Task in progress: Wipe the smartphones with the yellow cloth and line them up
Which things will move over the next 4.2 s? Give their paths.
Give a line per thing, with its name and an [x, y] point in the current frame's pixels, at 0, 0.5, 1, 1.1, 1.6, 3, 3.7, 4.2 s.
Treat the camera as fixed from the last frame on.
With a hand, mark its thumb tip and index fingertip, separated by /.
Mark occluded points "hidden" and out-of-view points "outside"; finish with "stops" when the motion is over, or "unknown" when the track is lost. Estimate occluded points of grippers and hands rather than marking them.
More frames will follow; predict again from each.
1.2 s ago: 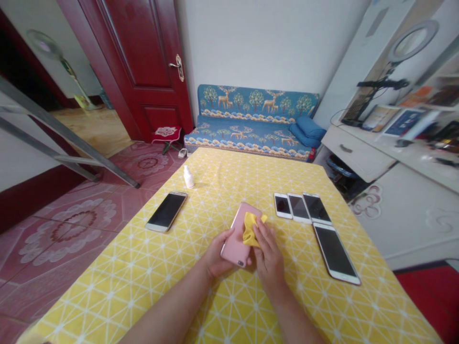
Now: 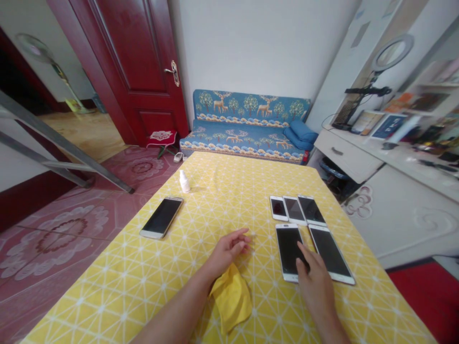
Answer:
pink smartphone with white front: [290, 251] [300, 245] [301, 246] stops
yellow cloth: [232, 296] [232, 296] [232, 296] [232, 296] [232, 296] [222, 265] [271, 245] [230, 242]
gold smartphone: [162, 217] [162, 217] [162, 217] [162, 217] [162, 217] [181, 205] [234, 232] [239, 230]
left hand: [247, 243]/[250, 230] [246, 242]/[250, 232] [246, 243]/[250, 233] [247, 243]/[250, 233] [247, 242]/[250, 233] [194, 214]/[176, 202] [225, 224]/[244, 230] [229, 230]/[243, 238]
right hand: [297, 256]/[296, 242] [288, 260]/[288, 242] [291, 258]/[291, 240] [292, 257]/[291, 240] [280, 255]/[280, 240] [226, 270]/[221, 269] [282, 245]/[277, 237] [233, 265]/[226, 243]

